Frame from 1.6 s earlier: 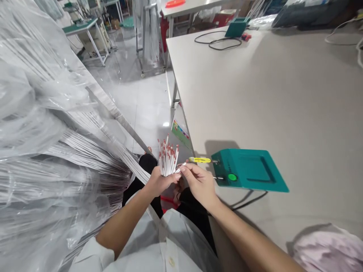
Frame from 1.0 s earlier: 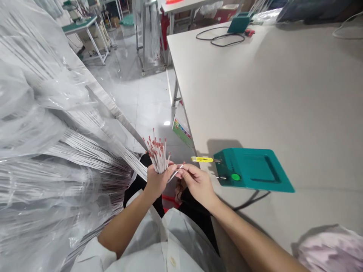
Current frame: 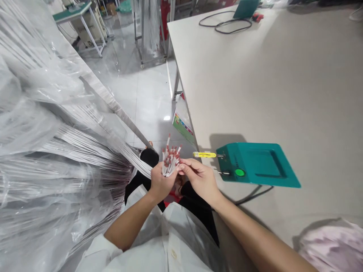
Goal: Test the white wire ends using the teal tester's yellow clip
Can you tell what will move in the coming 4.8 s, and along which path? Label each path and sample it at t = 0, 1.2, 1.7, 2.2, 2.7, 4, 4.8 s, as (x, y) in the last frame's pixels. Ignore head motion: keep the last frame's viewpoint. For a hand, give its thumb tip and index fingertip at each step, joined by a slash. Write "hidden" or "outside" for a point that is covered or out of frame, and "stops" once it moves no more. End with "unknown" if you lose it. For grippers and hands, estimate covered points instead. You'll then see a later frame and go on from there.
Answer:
bundle of white wires with red tips: (169, 163) (157, 161) (159, 166) (159, 163) (160, 164) (176, 149) (185, 149)
left hand: (178, 167)/(176, 166) (172, 170)/(171, 174) (176, 181)/(174, 181) (178, 172)/(179, 175) (177, 174)/(178, 177) (188, 161)/(188, 150) (196, 158)/(194, 150)
right hand: (180, 164)/(176, 161) (185, 164)/(180, 160) (179, 179)/(177, 180) (181, 168)/(180, 169) (185, 171)/(178, 170) (217, 160)/(210, 150) (215, 154)/(216, 158)

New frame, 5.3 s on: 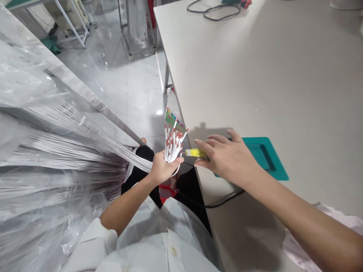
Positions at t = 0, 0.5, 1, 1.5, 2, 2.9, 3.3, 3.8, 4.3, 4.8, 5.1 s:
bundle of white wires with red tips: (173, 148) (160, 153) (159, 162) (169, 164) (144, 151) (168, 162) (159, 162) (164, 170) (149, 165) (155, 167) (152, 164)
left hand: (183, 158)/(180, 149) (179, 166)/(176, 168) (176, 177)/(173, 176) (182, 180)/(180, 175) (163, 157)/(164, 160) (176, 170)/(175, 170) (176, 171)/(174, 178) (175, 185)/(174, 186) (171, 177)/(172, 176) (176, 176)/(176, 179) (171, 172)/(173, 174)
right hand: (196, 156)/(196, 142) (179, 166)/(173, 164) (176, 172)/(176, 174) (179, 164)/(177, 168) (179, 168)/(175, 170) (178, 168)/(177, 170) (178, 168)/(176, 172) (178, 183)/(172, 185) (173, 173)/(170, 174) (180, 172)/(176, 175) (183, 175)/(179, 177)

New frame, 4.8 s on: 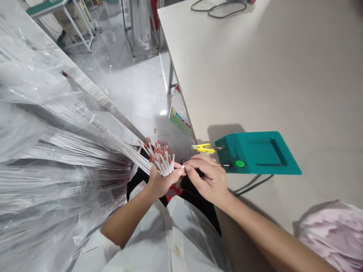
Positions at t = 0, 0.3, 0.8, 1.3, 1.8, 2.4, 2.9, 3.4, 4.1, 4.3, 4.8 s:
bundle of white wires with red tips: (163, 162) (159, 159) (167, 163) (161, 160) (164, 162) (175, 167) (168, 159) (178, 144) (184, 142) (183, 142) (169, 146)
left hand: (184, 169)/(184, 173) (179, 166)/(181, 168) (183, 170)/(186, 174) (180, 166)/(181, 170) (181, 170)/(183, 172) (182, 173)/(180, 171) (182, 167)/(182, 159) (195, 156)/(191, 146) (195, 154)/(191, 144) (194, 154)/(191, 144) (186, 158)/(181, 151)
right hand: (188, 166)/(184, 169) (191, 169)/(187, 172) (189, 168)/(184, 167) (198, 167)/(191, 163) (189, 167)/(184, 158) (191, 172)/(188, 174) (196, 171)/(191, 174) (211, 150)/(203, 145) (216, 148)/(211, 151) (209, 150)/(203, 138) (204, 154)/(199, 147)

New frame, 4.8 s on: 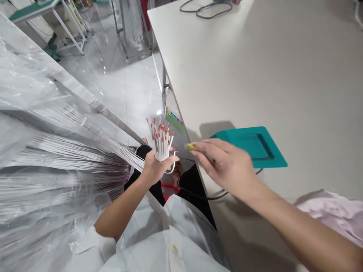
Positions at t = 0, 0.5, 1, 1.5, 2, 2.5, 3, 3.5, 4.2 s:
bundle of white wires with red tips: (162, 146) (160, 155) (159, 153) (143, 151) (155, 156) (166, 158) (158, 159) (158, 160) (142, 160)
left hand: (178, 157)/(174, 151) (177, 171)/(174, 173) (175, 164)/(173, 167) (161, 154)/(162, 157) (171, 161)/(173, 159) (173, 165)/(174, 167) (170, 162)/(172, 164) (169, 166)/(172, 167) (163, 172)/(163, 172)
right hand: (194, 152)/(189, 145) (175, 166)/(175, 164) (177, 163)/(172, 157) (182, 159)/(180, 162) (171, 167)/(168, 169) (176, 162)/(175, 163) (175, 159)/(175, 165) (180, 164)/(174, 159) (164, 167)/(163, 168)

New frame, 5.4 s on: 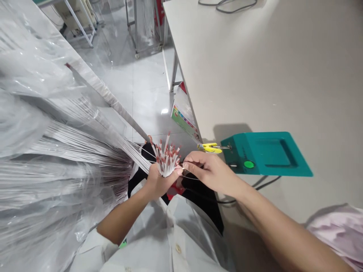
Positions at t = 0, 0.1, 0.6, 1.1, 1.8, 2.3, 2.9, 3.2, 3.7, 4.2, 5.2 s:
bundle of white wires with red tips: (167, 162) (172, 167) (163, 163) (155, 157) (161, 162) (161, 163) (160, 162) (159, 160) (169, 163) (173, 168) (184, 142)
left hand: (181, 170)/(181, 173) (182, 174)/(182, 175) (180, 171)/(180, 177) (174, 168)/(175, 173) (178, 167)/(180, 177) (178, 168)/(179, 175) (180, 167)/(181, 176) (177, 164)/(178, 169) (179, 170)/(181, 169) (181, 173)/(181, 169) (195, 156)/(195, 147)
right hand: (183, 164)/(184, 171) (185, 164)/(189, 174) (183, 166)/(183, 170) (180, 167)/(179, 171) (183, 167)/(182, 170) (184, 162)/(182, 166) (183, 164)/(183, 170) (193, 160)/(188, 161) (184, 169)/(181, 168) (186, 168)/(190, 175) (217, 150)/(212, 145)

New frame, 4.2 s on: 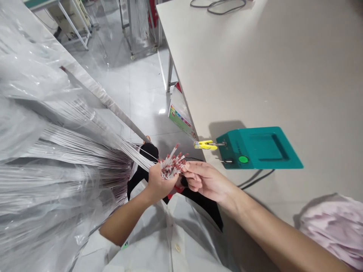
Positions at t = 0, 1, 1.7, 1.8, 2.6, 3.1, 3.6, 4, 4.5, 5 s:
bundle of white wires with red tips: (171, 167) (181, 140) (186, 139) (187, 138) (167, 142) (162, 152) (174, 154) (173, 152) (156, 149) (164, 152)
left hand: (179, 171)/(179, 167) (192, 154)/(192, 145) (197, 152)/(193, 143) (196, 151)/(194, 143) (187, 154)/(183, 156) (180, 167)/(177, 171) (187, 166)/(186, 163) (190, 165)/(185, 167) (173, 153)/(173, 161) (182, 161)/(183, 162)
right hand: (183, 165)/(187, 172) (213, 147)/(208, 143) (214, 145)/(217, 147) (212, 148)/(213, 144) (199, 155)/(192, 151) (191, 158)/(187, 158) (183, 157)/(181, 158) (186, 155)/(187, 160) (185, 158)/(186, 162) (183, 161)/(179, 163)

